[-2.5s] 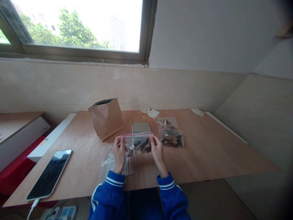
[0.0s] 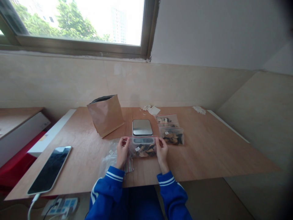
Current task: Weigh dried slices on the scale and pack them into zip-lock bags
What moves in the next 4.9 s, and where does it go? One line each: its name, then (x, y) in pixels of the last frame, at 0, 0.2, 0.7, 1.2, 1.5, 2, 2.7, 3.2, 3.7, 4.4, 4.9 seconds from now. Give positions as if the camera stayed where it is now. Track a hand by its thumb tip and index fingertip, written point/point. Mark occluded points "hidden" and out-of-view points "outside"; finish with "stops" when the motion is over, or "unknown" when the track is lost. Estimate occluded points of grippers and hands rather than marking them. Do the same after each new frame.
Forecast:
left hand: (129, 138)/(130, 139) (131, 139)/(132, 140) (131, 139)/(131, 139) (131, 139)/(131, 140) (131, 139)/(132, 140) (133, 140)/(133, 140) (134, 141)/(134, 142) (135, 141)/(135, 141) (136, 142)/(136, 142) (138, 144)/(138, 144) (138, 143)/(138, 144)
right hand: (157, 138)/(155, 139) (155, 139)/(155, 139) (153, 139)/(152, 139) (154, 139)/(152, 139) (154, 140)/(153, 139) (154, 140)/(152, 140) (152, 141)/(151, 140) (152, 141)/(151, 140) (149, 142)/(149, 142) (148, 143)/(147, 142) (148, 143)/(147, 143)

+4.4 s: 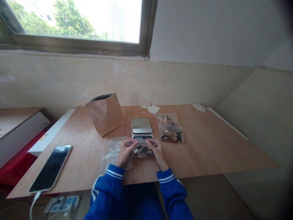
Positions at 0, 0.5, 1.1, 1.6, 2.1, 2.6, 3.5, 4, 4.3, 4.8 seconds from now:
zip-lock bag of dried slices: (142, 149) (143, 149) (142, 150) (142, 150) (140, 150) (139, 150) (139, 148) (169, 141) (170, 141) (173, 136)
left hand: (137, 142)/(137, 142) (137, 142)/(137, 142) (139, 143)/(140, 142) (138, 142)/(138, 142) (137, 141)/(137, 143) (135, 140)/(136, 142) (125, 136)/(135, 142) (129, 137)/(133, 148) (129, 137)/(129, 150) (104, 111)/(100, 100)
right hand: (147, 141)/(146, 141) (147, 141)/(146, 142) (145, 143)/(144, 143) (151, 138)/(150, 135) (139, 139)/(138, 141) (140, 138)/(141, 141) (151, 139)/(152, 141) (183, 130)/(180, 133) (171, 140)/(180, 134) (167, 141)/(172, 133)

